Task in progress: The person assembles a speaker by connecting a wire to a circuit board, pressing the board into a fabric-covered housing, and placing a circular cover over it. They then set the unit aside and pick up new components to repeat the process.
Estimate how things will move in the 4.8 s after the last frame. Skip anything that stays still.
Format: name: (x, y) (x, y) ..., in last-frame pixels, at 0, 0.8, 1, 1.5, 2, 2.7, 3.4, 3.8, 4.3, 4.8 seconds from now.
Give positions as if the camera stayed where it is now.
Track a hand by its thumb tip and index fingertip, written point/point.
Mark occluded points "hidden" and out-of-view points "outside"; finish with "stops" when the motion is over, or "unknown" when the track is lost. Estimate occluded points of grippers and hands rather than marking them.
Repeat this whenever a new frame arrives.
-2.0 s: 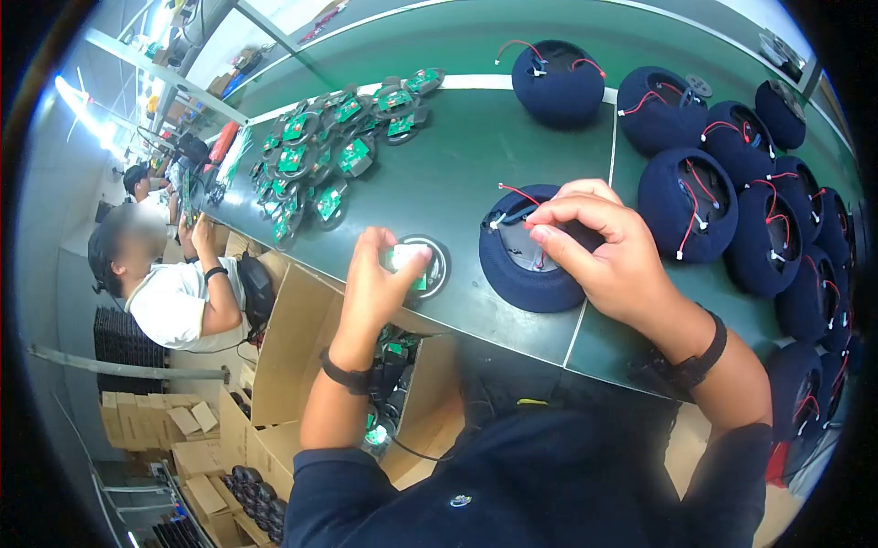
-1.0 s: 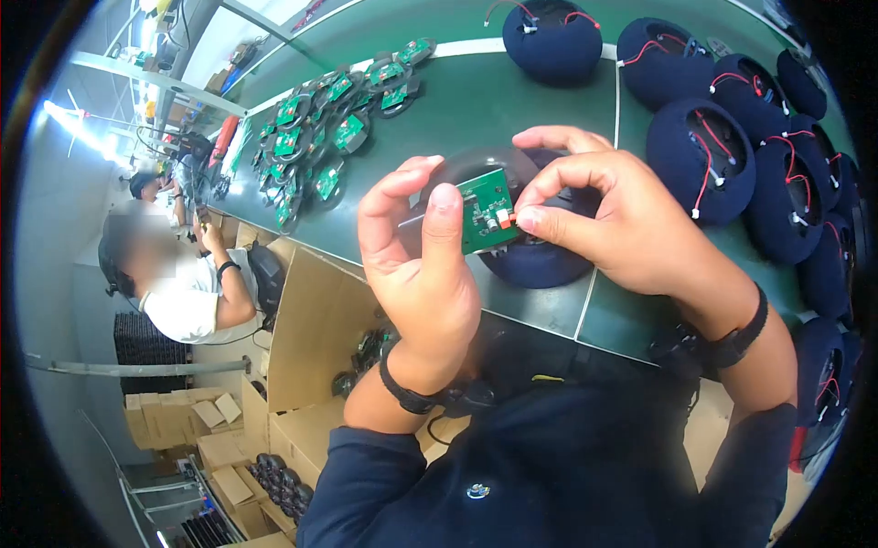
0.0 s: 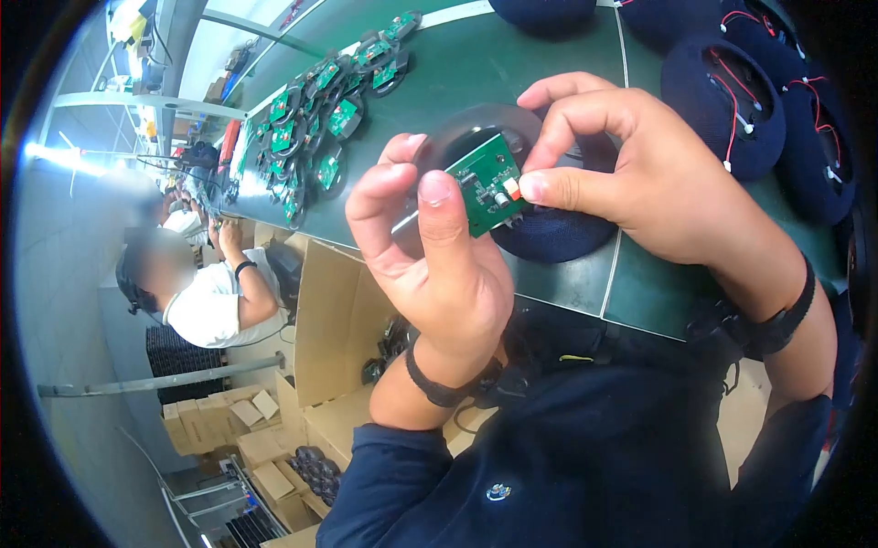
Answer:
navy fabric speaker housing: (554, 201) (550, 189) (534, 188) (507, 193) (520, 197) (532, 194) (513, 208) (517, 212) (518, 202) (523, 200)
round base with green circuit board: (479, 184) (464, 212) (443, 212) (434, 196) (440, 193) (457, 191) (463, 192) (470, 191) (471, 187) (454, 184)
left hand: (440, 192)/(392, 164) (455, 238)/(417, 185) (442, 239)/(397, 185) (432, 220)/(394, 165) (444, 222)/(395, 152) (453, 217)/(403, 143) (459, 223)/(410, 140) (468, 226)/(415, 139) (470, 232)/(419, 146) (451, 221)/(403, 138)
right hand: (535, 199)/(549, 186) (506, 145)/(500, 114) (491, 126)/(487, 119) (514, 139)/(516, 139) (524, 195)/(520, 176) (528, 199)/(530, 180) (522, 212)/(524, 193) (526, 207)/(526, 185) (520, 202)/(525, 189) (509, 199)/(517, 188)

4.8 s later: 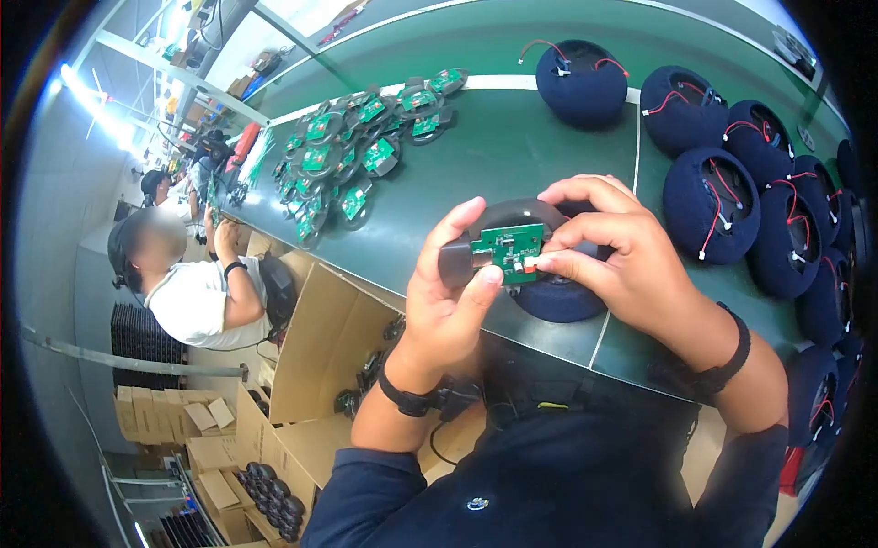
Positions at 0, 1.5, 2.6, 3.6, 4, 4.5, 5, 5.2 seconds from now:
navy fabric speaker housing: (560, 269) (550, 253) (562, 266) (561, 258) (561, 258) (550, 259) stops
round base with green circuit board: (513, 248) (513, 255) (522, 247) (516, 234) (501, 260) (548, 250) stops
dark circular cover pad: hidden hidden hidden hidden (503, 247) (541, 252) (546, 254) (550, 255)
left hand: (499, 275)/(472, 201) (494, 294)/(466, 223) (506, 263)/(479, 190) (489, 234)/(469, 184) (472, 282)/(460, 263) (527, 285)/(521, 222) (538, 218)/(521, 215) (536, 214)/(519, 212)
right hand: (548, 266)/(553, 259) (552, 281)/(551, 269) (557, 270)/(559, 261) (588, 177)/(571, 195) (607, 174)/(573, 128) (551, 301)/(541, 188) (547, 295)/(540, 176) (546, 295)/(547, 168)

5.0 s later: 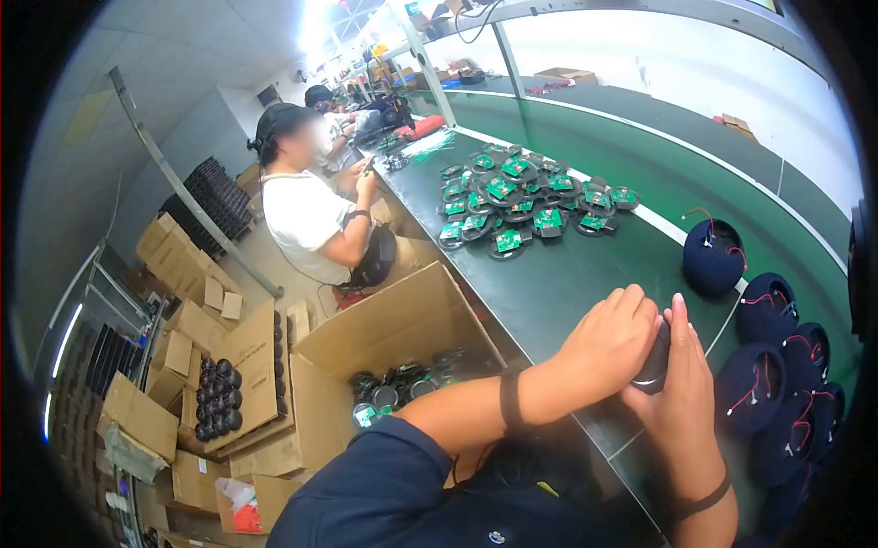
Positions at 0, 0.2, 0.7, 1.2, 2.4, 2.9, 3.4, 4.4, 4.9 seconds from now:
navy fabric speaker housing: (645, 359) (644, 358) (642, 360) (634, 359) (747, 203) (789, 250) (788, 260) stops
round base with green circuit board: (648, 352) (650, 354) (646, 353) (642, 351) (759, 179) (789, 228) (795, 240) (795, 250) (795, 250)
dark circular cover pad: (650, 351) (648, 353) (644, 344) (643, 210) (697, 222) stops
navy fabric speaker housing: (713, 256) (713, 256) (713, 256) (713, 256) (713, 256) (713, 256) (713, 256) (664, 327) (652, 351)
left hand: (654, 328)/(647, 320) (653, 326)/(646, 318) (627, 369)/(646, 358) (629, 205)/(626, 200) (669, 215)/(657, 222) (676, 225)/(670, 227) (679, 228)/(679, 207) (669, 303)/(698, 263) (638, 300)/(652, 311)
right hand: (625, 383)/(674, 302) (625, 383)/(679, 300) (628, 381)/(676, 301) (614, 393)/(655, 320) (742, 228)/(770, 150) (790, 258)/(802, 211) (791, 266)/(811, 220) (654, 485)/(667, 472) (652, 387)/(652, 360)

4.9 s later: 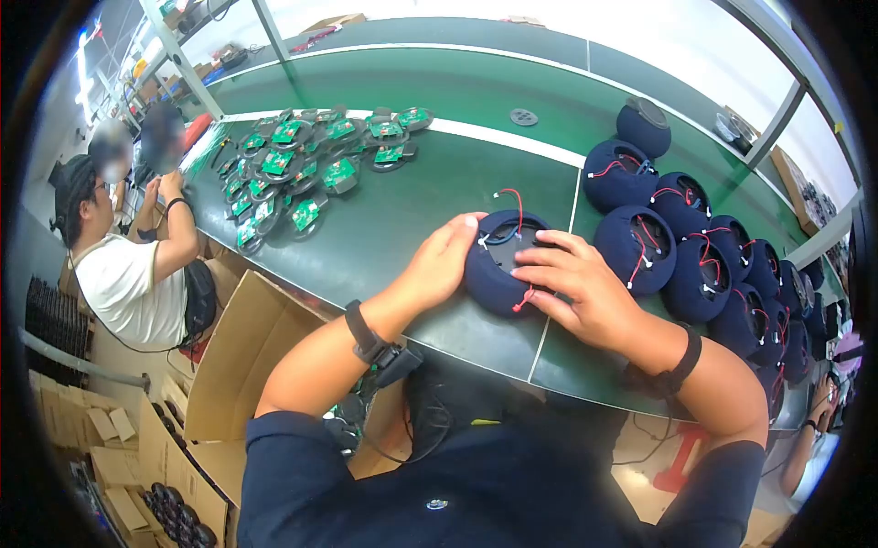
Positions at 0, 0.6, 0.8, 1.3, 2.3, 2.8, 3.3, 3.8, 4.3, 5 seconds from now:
navy fabric speaker housing: (512, 262) (507, 271) (508, 270) (509, 269) (514, 266) (519, 269) (523, 269) (522, 271) (522, 271) (518, 287)
round base with green circuit board: (340, 174) (339, 174) (355, 172) (434, 255) (446, 276) (476, 266) (497, 260) (498, 256) (499, 258) (508, 254)
left hand: (473, 218)/(491, 221) (341, 203)/(338, 181) (351, 190)/(350, 173) (414, 263)/(399, 232) (434, 274)/(411, 228) (469, 267)/(430, 221) (490, 257)/(451, 213) (495, 259)/(459, 211) (494, 265)/(452, 215) (505, 275)/(472, 228)
right hand: (534, 300)/(519, 274) (515, 277)/(508, 262) (522, 267)/(512, 256) (518, 275)/(514, 270) (536, 301)/(530, 289) (521, 287)/(527, 281) (528, 286)/(536, 270) stops

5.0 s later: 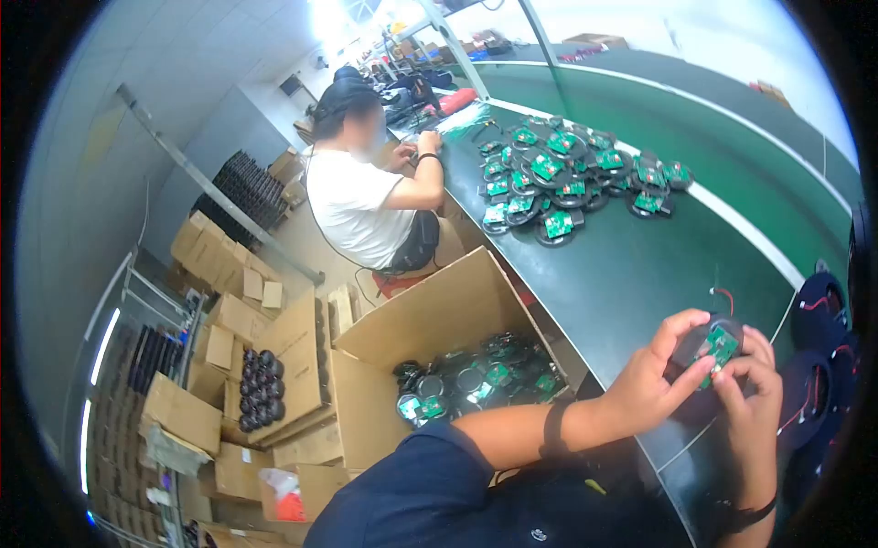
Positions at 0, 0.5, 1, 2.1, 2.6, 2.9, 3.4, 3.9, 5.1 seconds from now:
navy fabric speaker housing: (702, 384) (705, 380) (720, 371) (730, 376) stops
round base with green circuit board: (713, 349) (717, 352) (694, 334) (718, 334) (725, 344) (722, 342) (730, 350) (727, 349) (720, 343)
left hand: (703, 368)/(700, 312) (702, 360)/(698, 306) (688, 327)/(673, 282) (715, 325)/(705, 275) (721, 341)/(713, 290) (719, 340)/(711, 287) (727, 351)/(718, 295) (724, 349)/(718, 297) (713, 330)/(707, 284)
right hand: (716, 383)/(723, 378) (739, 364)/(743, 337) (740, 351)/(750, 329) (736, 370)/(739, 365) (741, 373)/(746, 370) (738, 374)/(743, 367) (738, 377)/(744, 370) (735, 373)/(742, 367) (837, 372)/(803, 405)

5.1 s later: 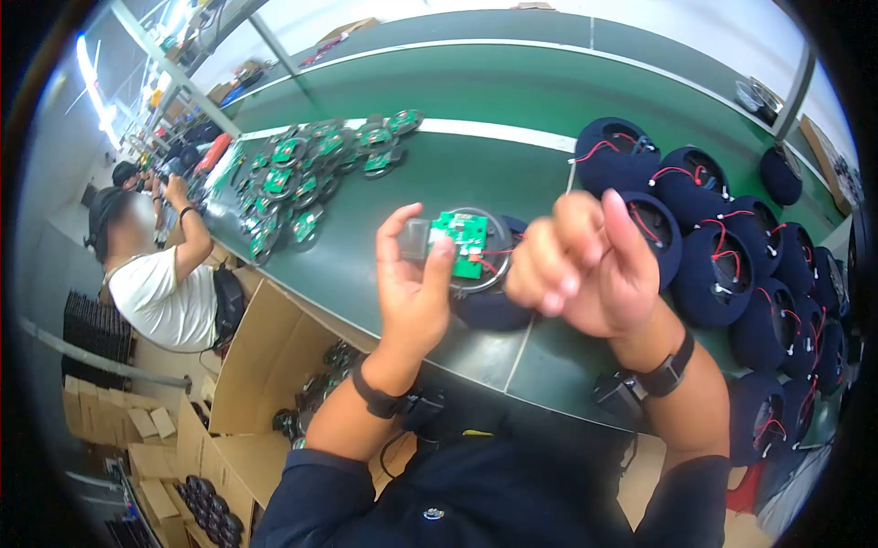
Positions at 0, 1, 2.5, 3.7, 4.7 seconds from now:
navy fabric speaker housing: (497, 278) (497, 278) (497, 278) (496, 263) (476, 267)
round base with green circuit board: (466, 248) (459, 247) (451, 251) (499, 256) (479, 252)
dark circular cover pad: hidden hidden (448, 242) (500, 254) (484, 104)
left hand: (446, 242)/(418, 205) (447, 248)/(411, 210) (413, 275)/(411, 260) (489, 224)/(483, 221) (476, 102)/(474, 97)
right hand: (629, 191)/(592, 254) (502, 274)/(493, 255) (529, 209)/(522, 172) (482, 293)/(515, 166) (462, 315)/(479, 203)

